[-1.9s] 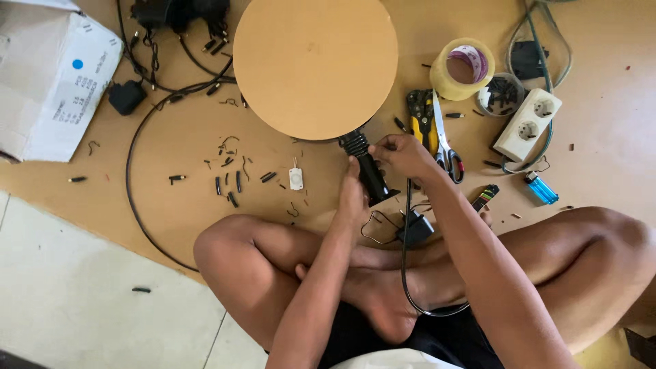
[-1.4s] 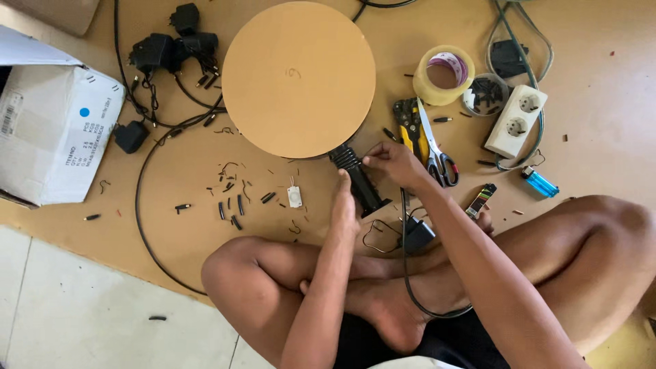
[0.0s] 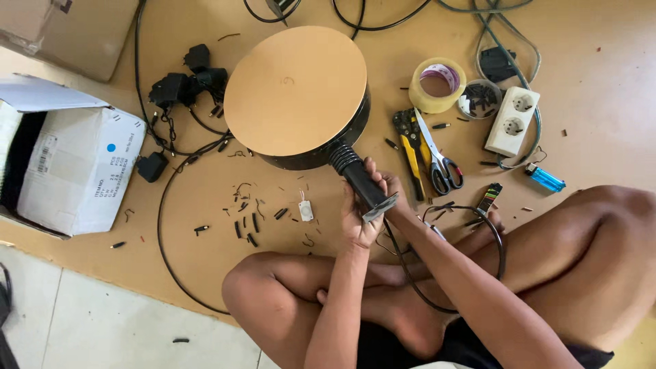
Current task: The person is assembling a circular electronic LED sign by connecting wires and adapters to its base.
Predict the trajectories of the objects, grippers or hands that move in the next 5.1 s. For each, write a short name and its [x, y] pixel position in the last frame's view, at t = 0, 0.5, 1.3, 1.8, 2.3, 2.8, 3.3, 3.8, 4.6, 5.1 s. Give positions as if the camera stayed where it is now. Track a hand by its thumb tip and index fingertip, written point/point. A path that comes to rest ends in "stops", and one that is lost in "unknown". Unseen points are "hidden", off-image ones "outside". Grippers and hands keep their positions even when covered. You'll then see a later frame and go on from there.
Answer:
black power adapter: [424, 239] [424, 239] [398, 245] [383, 248] [333, 242] [331, 243] [326, 245] [289, 220] [282, 219] [282, 219]
thick black cable: [441, 307] [439, 297] [452, 306] [501, 268] [463, 244] [422, 264] [433, 228] [408, 223] [319, 238] [328, 231]
right hand: [366, 182]/[362, 181] [361, 206]/[358, 201] [383, 261]/[387, 233] [395, 255]/[397, 231] [367, 265]/[379, 255] [402, 271]/[420, 266] [373, 255]/[378, 260] [371, 255]/[376, 255] [335, 205]/[343, 205] [337, 189]/[337, 190]

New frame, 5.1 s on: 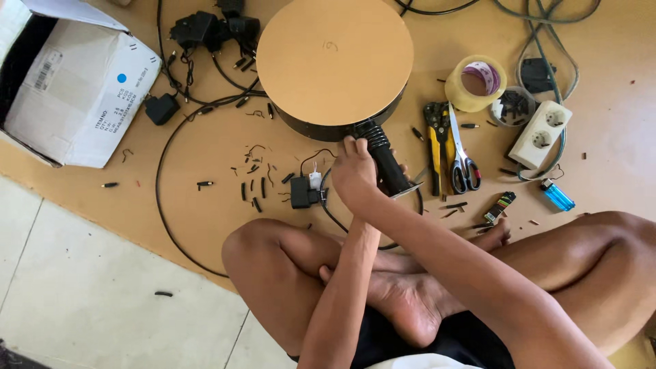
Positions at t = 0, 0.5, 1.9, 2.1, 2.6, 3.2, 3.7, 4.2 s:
round tan LED sign with black post: [334, 64] [334, 64] [324, 71] stops
black power adapter: [300, 192] [300, 192] [300, 192] [300, 192] [306, 224] [312, 214] stops
thick black cable: [333, 217] [335, 215] [331, 217] [341, 222] [405, 284] [473, 198] [491, 230] [482, 225]
left hand: [360, 163]/[374, 159] [355, 169]/[366, 168] [353, 167]/[371, 162] [349, 164]/[370, 158] [320, 270]/[342, 256] [342, 165]/[362, 164] stops
right hand: [351, 177]/[349, 178] [346, 173]/[352, 173] [373, 170]/[362, 155] [344, 218]/[335, 209] [413, 332]/[357, 322] [521, 233]/[514, 213] [407, 192]/[405, 171] [362, 164]/[365, 158]

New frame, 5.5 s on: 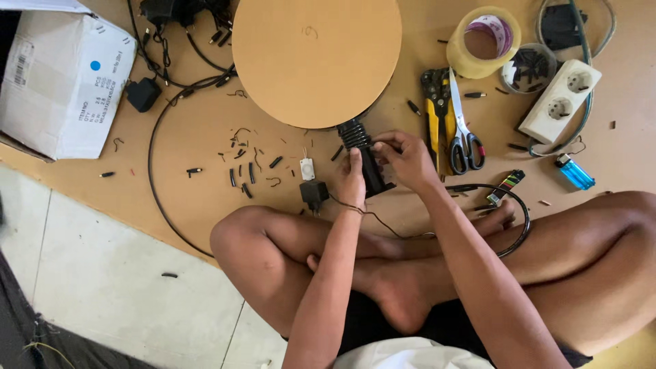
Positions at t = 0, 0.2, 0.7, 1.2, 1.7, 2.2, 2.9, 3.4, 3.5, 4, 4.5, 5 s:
round tan LED sign with black post: [316, 55] [315, 55] [314, 55] [316, 53] [323, 45] [327, 43] [323, 54] stops
thick black cable: [518, 201] [517, 202] [516, 199] [513, 202] [509, 199] [459, 207] [389, 239] [391, 240] [393, 240] [369, 233] [376, 177] [436, 232]
left hand: [354, 151]/[355, 152] [351, 153]/[359, 160] [353, 141]/[356, 141] [352, 145]/[354, 145] [353, 153]/[355, 152] [362, 159]/[360, 144] [353, 146]/[353, 152] [364, 142]/[367, 163] [367, 143]/[369, 165] [366, 143]/[363, 148] [372, 146]/[361, 147] [356, 153]/[350, 139]
right hand: [377, 142]/[373, 140] [375, 143]/[373, 140] [379, 147]/[377, 144] [364, 170]/[373, 148] [366, 183]/[378, 144] [370, 186]/[374, 142] [371, 185]/[374, 148] [405, 194]/[408, 187] [402, 196]/[407, 197] [343, 211]/[346, 197] [378, 179]/[381, 182] [404, 152]/[394, 167]

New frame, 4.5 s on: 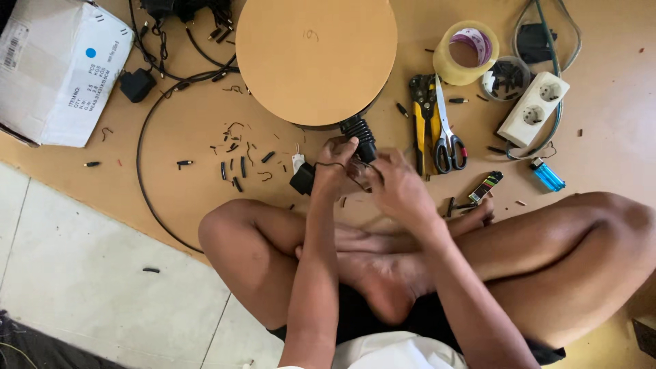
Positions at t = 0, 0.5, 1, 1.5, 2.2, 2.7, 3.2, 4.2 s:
thick black cable: [365, 169] [421, 221] [421, 220] [404, 221] [394, 223] [397, 224] [395, 224] [368, 237]
left hand: [362, 138]/[351, 141] [347, 147]/[341, 134] [354, 156]/[344, 119] [358, 156]/[345, 123] [363, 144]/[338, 125] [366, 141]/[340, 130] [357, 145]/[356, 144] [354, 143]/[353, 142]
right hand: [367, 169]/[370, 173] [392, 145]/[382, 159] [394, 141]/[384, 153] [390, 132]/[381, 148] [386, 142]/[386, 140] [387, 142]/[382, 139] [382, 138]/[379, 136] [385, 146]/[373, 142]

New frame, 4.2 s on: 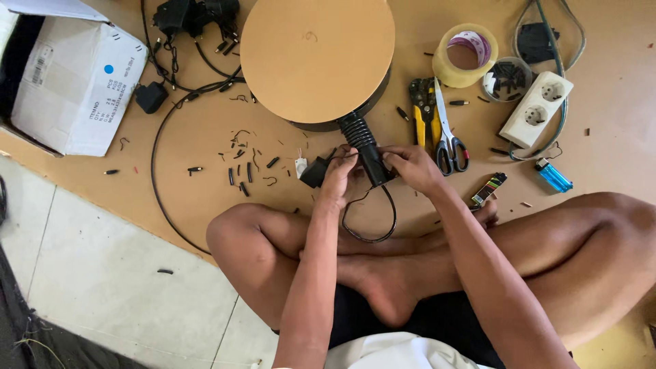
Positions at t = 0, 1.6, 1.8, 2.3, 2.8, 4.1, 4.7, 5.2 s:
round tan LED sign with black post: [317, 54] [323, 57] [322, 59] [318, 61] [317, 60] [318, 65] stops
black power adapter: [315, 172] [301, 166] [331, 145] [429, 179] [418, 214] [414, 210] stops
thick black cable: [371, 241] [365, 241] [367, 241] [367, 242] [366, 244] [384, 215] [394, 227] [436, 221]
left hand: [356, 149]/[357, 147] [363, 169]/[362, 151] [369, 155]/[363, 148] [363, 146]/[364, 147] [364, 145]/[364, 146] [366, 146]/[366, 149] [364, 147]/[365, 148] [361, 149]/[359, 150]
right hand: [386, 152]/[374, 147] [310, 167]/[315, 154] [352, 160]/[356, 135] [442, 188]/[453, 174] [430, 212]/[428, 197] [368, 248]/[373, 224] [424, 244]/[424, 241] [507, 243]/[492, 201]

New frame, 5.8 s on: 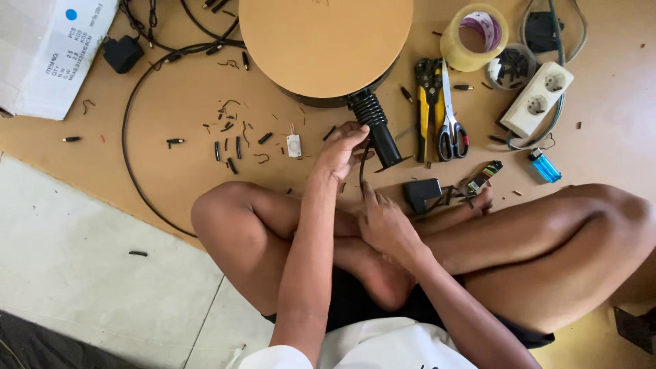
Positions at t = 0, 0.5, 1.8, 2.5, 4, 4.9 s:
thick black cable: [363, 179] [377, 163] [462, 144] [466, 145] [460, 144] [438, 171]
left hand: [370, 126]/[367, 129] [370, 129]/[368, 129] [361, 138]/[354, 103] [364, 137]/[356, 101] [381, 112]/[369, 121] [375, 121]/[377, 128]
right hand: [360, 216]/[366, 183] [379, 166]/[378, 166] [391, 123]/[399, 142] [379, 133]/[394, 141] [389, 121]/[396, 125] [387, 121]/[394, 124]

